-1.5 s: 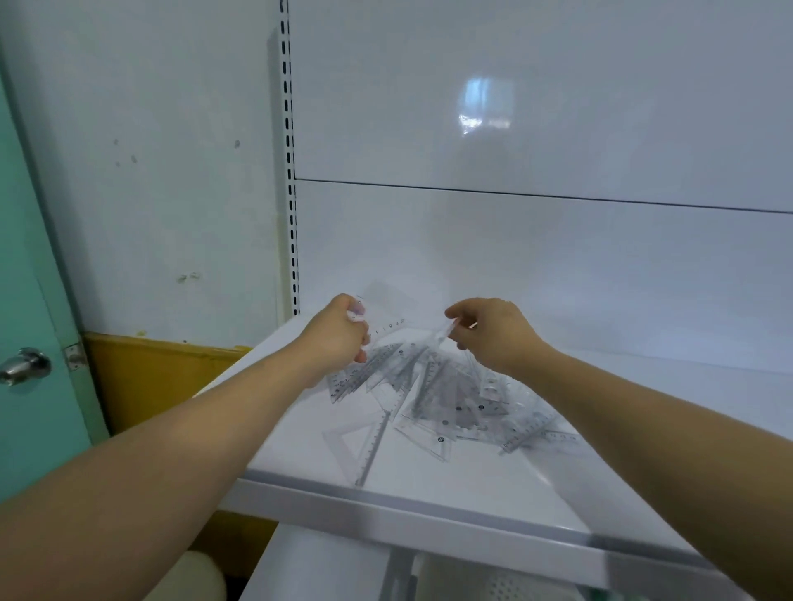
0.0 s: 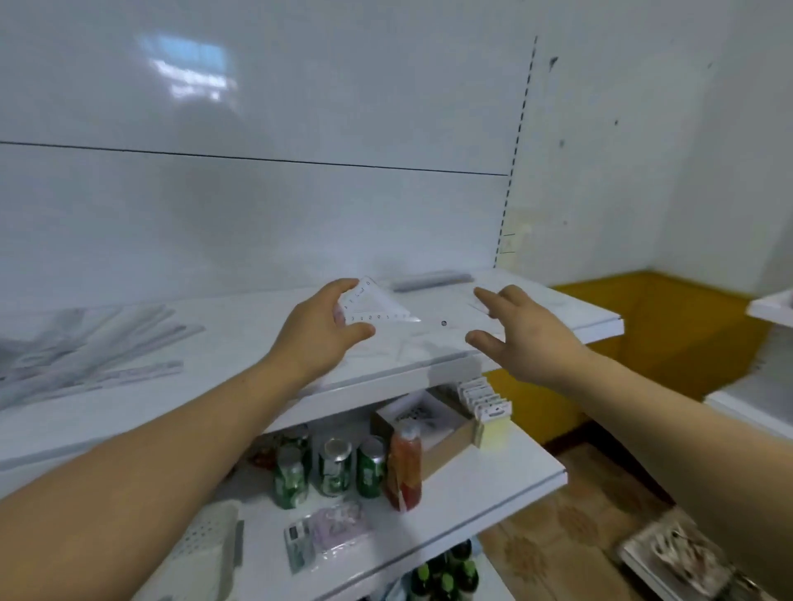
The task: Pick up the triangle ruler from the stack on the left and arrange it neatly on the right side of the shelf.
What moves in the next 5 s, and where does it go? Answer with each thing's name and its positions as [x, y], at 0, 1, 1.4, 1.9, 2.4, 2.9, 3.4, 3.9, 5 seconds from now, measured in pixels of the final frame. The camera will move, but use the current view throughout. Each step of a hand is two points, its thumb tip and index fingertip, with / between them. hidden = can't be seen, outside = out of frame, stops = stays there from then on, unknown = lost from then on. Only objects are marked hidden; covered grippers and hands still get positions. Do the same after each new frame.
clear isosceles triangle ruler: [374, 306] [442, 321] stops
clear long triangle ruler: [461, 312] [491, 300] [514, 303] [526, 311] [535, 309] [543, 308] stops
left hand: [372, 320]/[359, 275] [445, 322]/[421, 309] [442, 327]/[414, 314] [440, 325]/[414, 316] [431, 329]/[411, 323] [420, 330]/[420, 332] [339, 341]/[314, 324] outside outside
right hand: [465, 325]/[473, 278] [508, 294]/[502, 274] [530, 300]/[516, 282] [543, 310]/[526, 297] [506, 305]/[487, 288] [463, 321]/[447, 315] [382, 289]/[369, 275] [38, 341]/[37, 311] outside

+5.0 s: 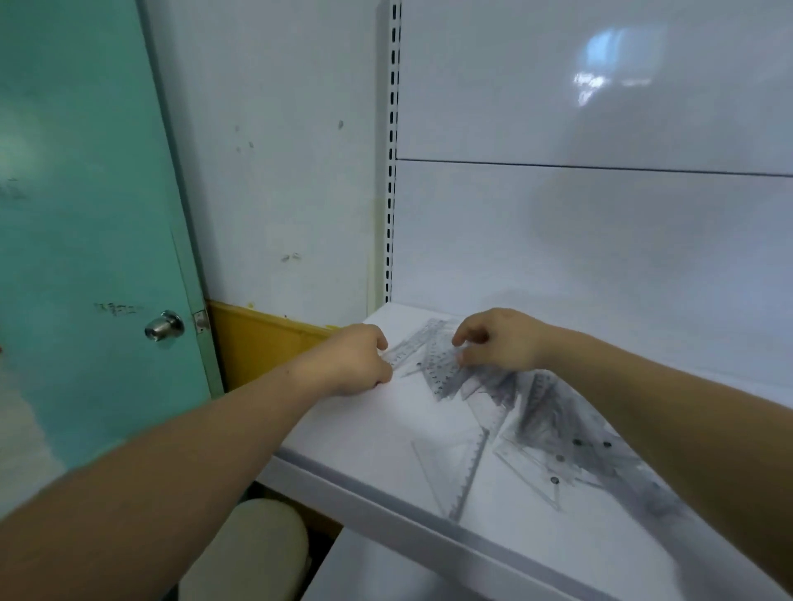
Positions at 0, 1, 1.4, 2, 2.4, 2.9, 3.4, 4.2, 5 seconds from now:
clear straight ruler: [413, 346] [446, 320] [457, 332] [488, 310] [653, 364] outside outside outside outside
clear triangle ruler with bold numbers: [442, 366] [484, 362] [498, 361] [566, 326] outside hidden hidden outside outside
left hand: [386, 372]/[384, 344] [420, 332]/[404, 319] [427, 345]/[414, 333] [436, 321]/[436, 295] [578, 362]/[574, 332] outside outside outside outside
right hand: [452, 354]/[452, 346] [510, 349]/[497, 327] [504, 365]/[492, 335] [545, 341]/[562, 288] outside unknown

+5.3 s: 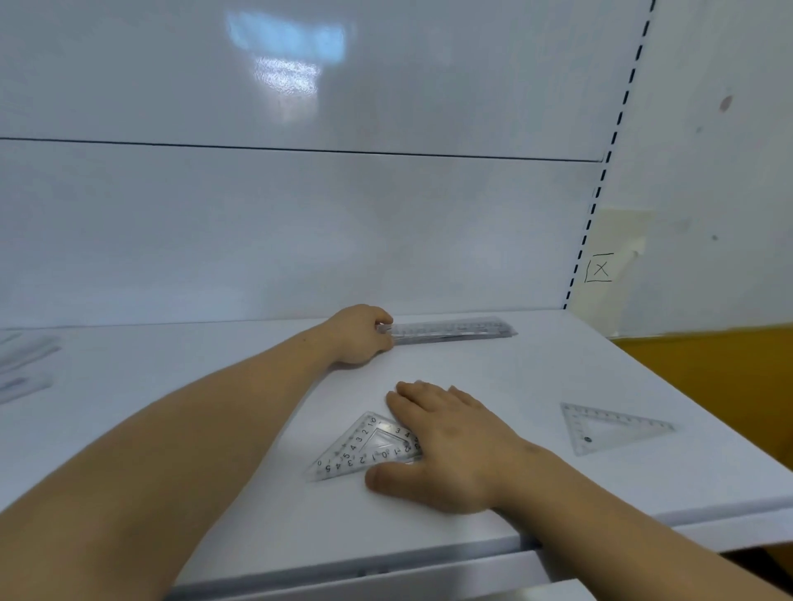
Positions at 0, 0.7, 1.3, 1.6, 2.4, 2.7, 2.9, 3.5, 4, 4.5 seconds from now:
clear isosceles triangle ruler: hidden hidden hidden hidden outside outside outside outside outside [318, 501]
clear long triangle ruler: hidden hidden hidden hidden outside outside outside outside outside [590, 552]
left hand: [392, 339]/[387, 316] [279, 409]/[268, 356] outside outside outside outside outside outside outside [307, 533]/[298, 433]
right hand: [366, 470]/[383, 387] [321, 374]/[335, 312] outside outside outside outside outside outside [41, 497]/[112, 387] [611, 554]/[629, 444]

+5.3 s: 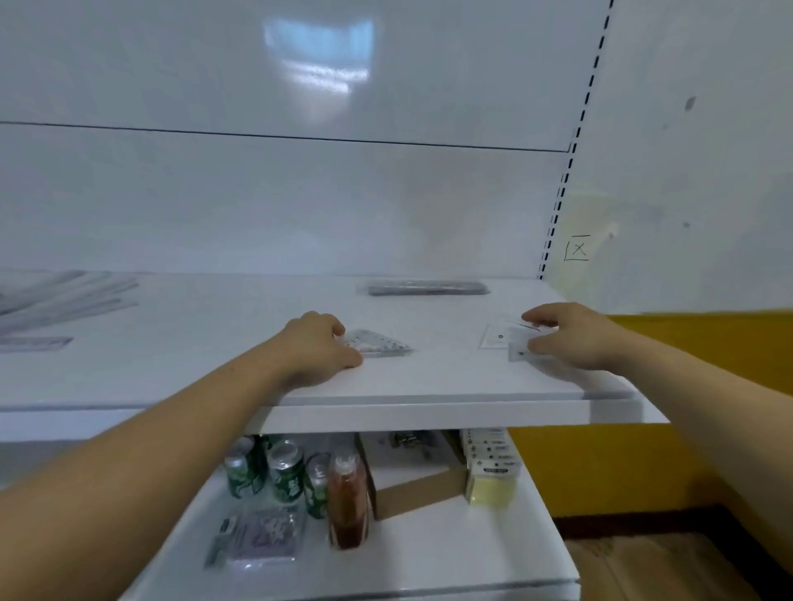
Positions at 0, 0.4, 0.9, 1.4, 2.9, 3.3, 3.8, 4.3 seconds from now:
clear isosceles triangle ruler: [369, 342] [392, 348] [379, 342] stops
left hand: [360, 353]/[343, 328] [363, 354]/[342, 325] [298, 348]/[282, 320] outside outside outside outside outside
right hand: [530, 344]/[524, 313] [553, 354]/[536, 327] [407, 305]/[404, 272] outside/[30, 283] outside/[24, 264] outside/[2, 268] outside outside

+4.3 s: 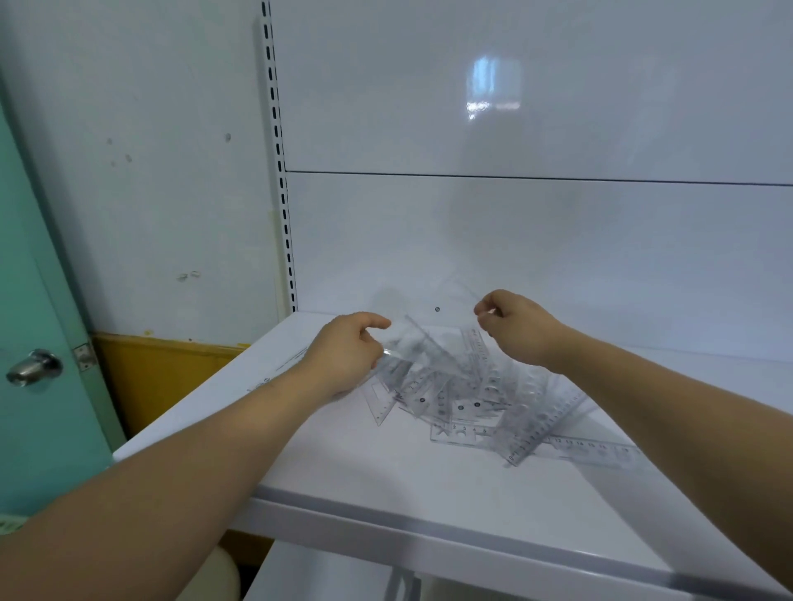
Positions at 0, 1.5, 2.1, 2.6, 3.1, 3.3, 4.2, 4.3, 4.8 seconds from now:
clear long triangle ruler: [419, 347] outside outside outside outside outside outside stops
clear long triangle ruler: [456, 304] outside hidden outside outside outside hidden hidden hidden
left hand: [371, 344]/[387, 323] outside outside outside outside outside outside outside [665, 505]/[580, 427]
right hand: [481, 311]/[474, 314] outside unknown

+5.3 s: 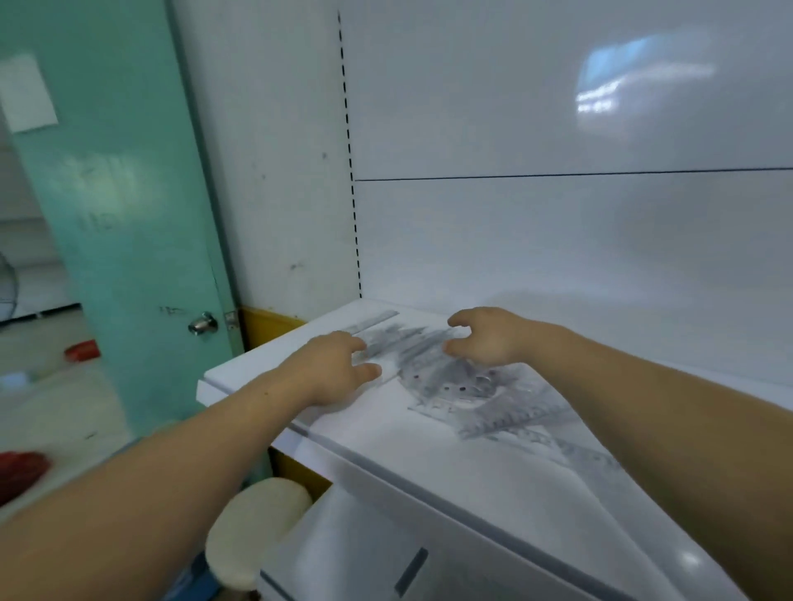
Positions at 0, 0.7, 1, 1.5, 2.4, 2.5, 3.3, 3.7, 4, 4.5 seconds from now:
clear isosceles triangle ruler: hidden [383, 341] [376, 340] [362, 327] [418, 319] [421, 314] [719, 431] outside outside outside
clear isosceles triangle ruler: hidden hidden [413, 340] [402, 330] [488, 309] [494, 309] outside hidden hidden outside
left hand: [382, 364]/[366, 339] [372, 346]/[370, 333] [371, 343]/[370, 327] [354, 330]/[353, 310] [412, 328]/[412, 288] [415, 325]/[414, 284] [714, 451]/[709, 363] unknown
right hand: [441, 342]/[446, 317] [412, 333]/[419, 311] [408, 331]/[409, 322] [417, 319]/[420, 322] [532, 310]/[511, 311] [526, 312]/[515, 310] outside unknown

